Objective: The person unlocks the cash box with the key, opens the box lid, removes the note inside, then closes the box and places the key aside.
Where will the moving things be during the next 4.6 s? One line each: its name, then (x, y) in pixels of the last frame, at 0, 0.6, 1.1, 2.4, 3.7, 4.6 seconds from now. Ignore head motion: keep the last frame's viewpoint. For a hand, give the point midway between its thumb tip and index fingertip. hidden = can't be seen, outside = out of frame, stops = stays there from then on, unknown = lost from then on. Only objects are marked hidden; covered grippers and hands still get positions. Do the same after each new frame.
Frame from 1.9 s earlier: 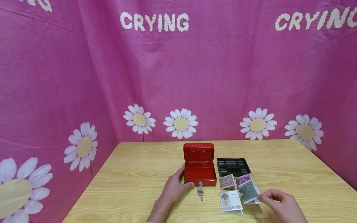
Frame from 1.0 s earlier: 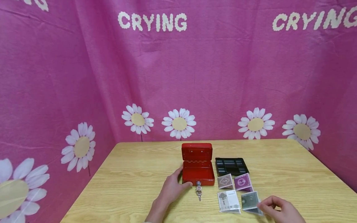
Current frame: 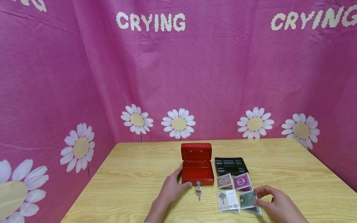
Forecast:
right hand: (250, 191) (250, 181) (248, 172) (243, 164) (240, 164) (241, 161)

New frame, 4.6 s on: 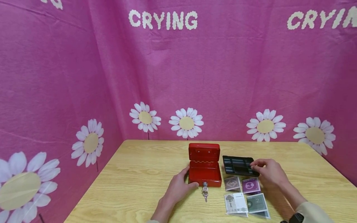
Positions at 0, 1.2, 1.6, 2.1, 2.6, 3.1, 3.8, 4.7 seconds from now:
black plastic coin tray: (240, 166) (221, 170) (212, 169) (205, 170) stops
left hand: (195, 170) (196, 170) (195, 170) (196, 171) (196, 170) (196, 170) (196, 170) (189, 161)
right hand: (250, 164) (232, 167) (223, 166) (218, 166) (217, 167) (216, 168) (221, 160) (222, 153)

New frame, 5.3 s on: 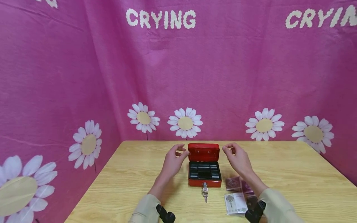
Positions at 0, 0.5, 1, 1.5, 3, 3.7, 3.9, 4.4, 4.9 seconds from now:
left hand: (189, 146) (191, 141) (192, 144) (192, 154) (193, 173) (193, 172) (195, 170) (196, 166) (195, 166)
right hand: (224, 146) (222, 144) (220, 148) (220, 156) (221, 171) (221, 169) (219, 174) (213, 183) (208, 188)

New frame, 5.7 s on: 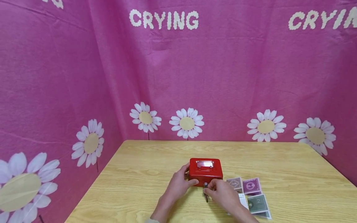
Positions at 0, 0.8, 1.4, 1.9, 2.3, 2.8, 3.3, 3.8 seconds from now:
silver keys on a ring: (206, 193) (206, 192) (205, 192) (205, 192) (205, 193) (204, 191) (204, 197) (207, 200)

